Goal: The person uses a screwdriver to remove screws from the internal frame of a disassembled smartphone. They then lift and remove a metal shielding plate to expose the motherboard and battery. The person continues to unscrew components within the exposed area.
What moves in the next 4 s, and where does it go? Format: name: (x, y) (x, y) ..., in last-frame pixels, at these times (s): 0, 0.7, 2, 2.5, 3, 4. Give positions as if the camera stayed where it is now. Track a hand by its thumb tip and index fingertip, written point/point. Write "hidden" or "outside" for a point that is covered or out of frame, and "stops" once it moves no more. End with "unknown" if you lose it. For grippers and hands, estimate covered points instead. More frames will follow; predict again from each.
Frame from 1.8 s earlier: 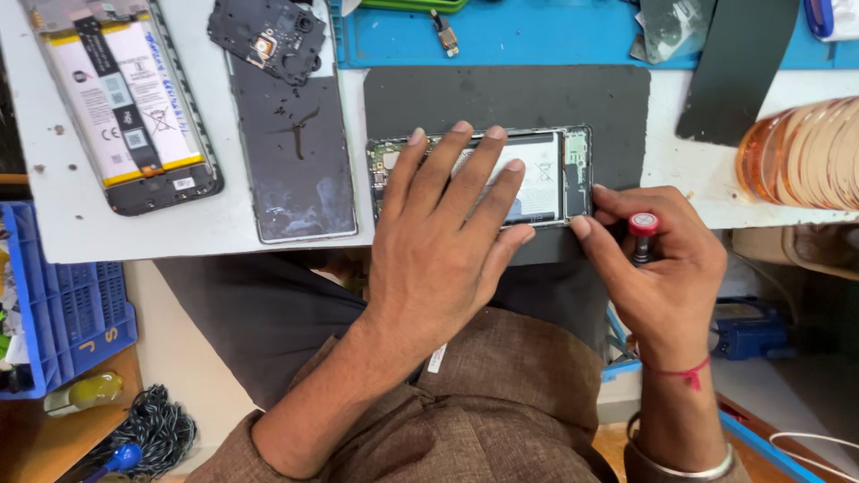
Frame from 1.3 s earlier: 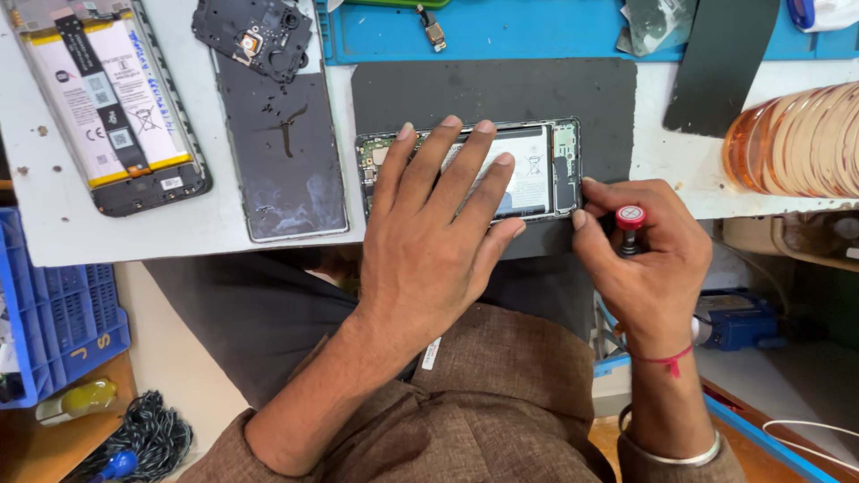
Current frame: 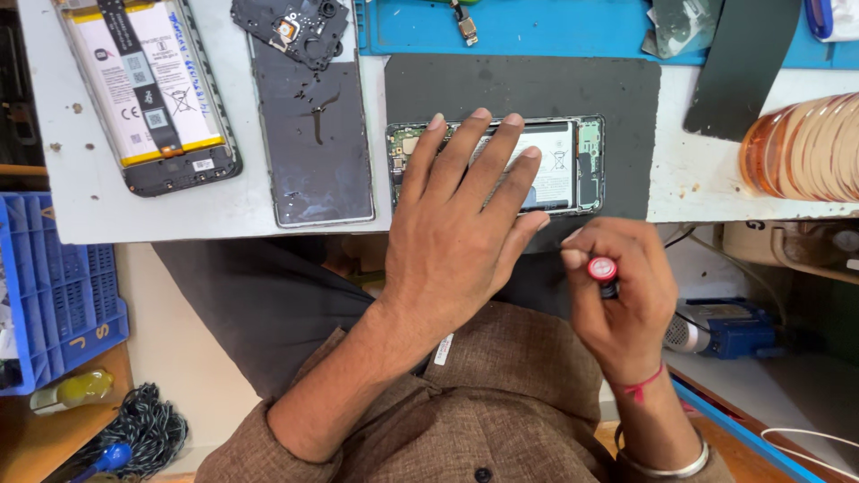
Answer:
precision screwdriver with red cap: (605, 278) (744, 211) (656, 187) (658, 186) (714, 222) (494, 310)
left hand: (542, 221)/(529, 154) (554, 224)/(550, 168) (542, 251)/(526, 239) (541, 339)/(501, 315) (516, 344)/(472, 336) (451, 291)/(453, 291)
right hand: (568, 244)/(580, 242) (696, 175)/(701, 197) (596, 181)/(634, 134) (598, 179)/(634, 138) (666, 198)/(688, 178) (460, 309)/(462, 284)

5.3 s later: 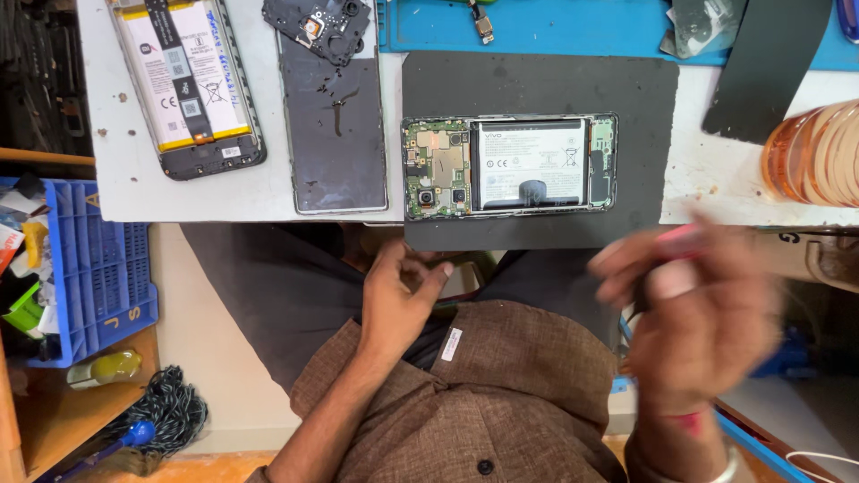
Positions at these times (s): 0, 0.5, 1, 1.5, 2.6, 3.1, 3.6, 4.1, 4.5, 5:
precision screwdriver with red cap: (667, 255) (740, 142) (734, 87) (723, 96) (695, 86) (676, 94) (702, 82) (710, 82) (711, 66) (724, 75)
left hand: (442, 270)/(427, 265) (470, 288)/(460, 280) (560, 225)/(551, 155) (572, 215)/(552, 127) (569, 218)/(546, 133) (571, 219)/(550, 134) stops
right hand: (675, 274)/(674, 221) (673, 175)/(816, 150) (684, 115)/(829, 78) (680, 131)/(803, 100) (689, 116)/(776, 75) (631, 105)/(722, 71) (680, 96)/(780, 46) (678, 101)/(786, 44) (674, 100)/(794, 33) (686, 106)/(833, 41)

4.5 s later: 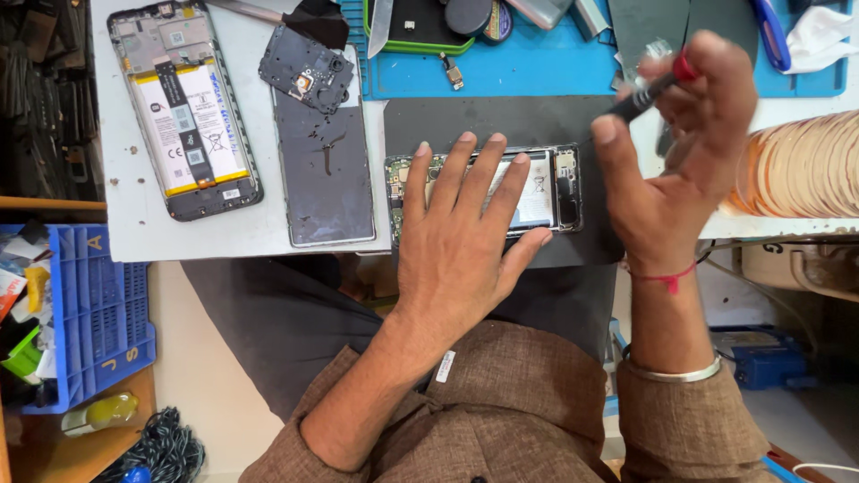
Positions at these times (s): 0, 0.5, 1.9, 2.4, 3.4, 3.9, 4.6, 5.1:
precision screwdriver with red cap: (642, 98) (652, 105) (604, 137) (622, 117) (670, 155) (649, 168) (636, 158) (636, 152)
right hand: (616, 127)/(702, 69) (627, 131)/(730, 76) (614, 132)/(657, 103) (594, 143)/(671, 88) (631, 185)/(731, 150) (607, 172)/(709, 138) (604, 177)/(676, 140) (615, 169)/(666, 129)

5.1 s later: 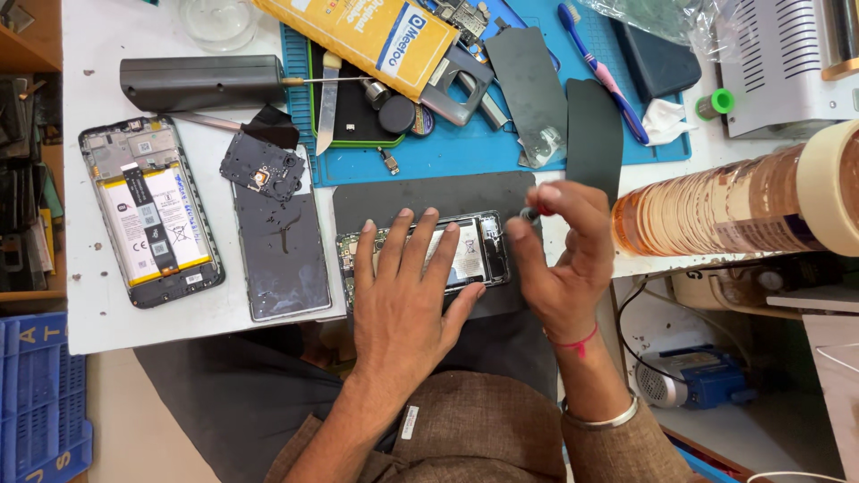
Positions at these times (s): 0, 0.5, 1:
right hand: (519, 226)/(548, 194) (518, 226)/(540, 197) (526, 225)/(572, 195)

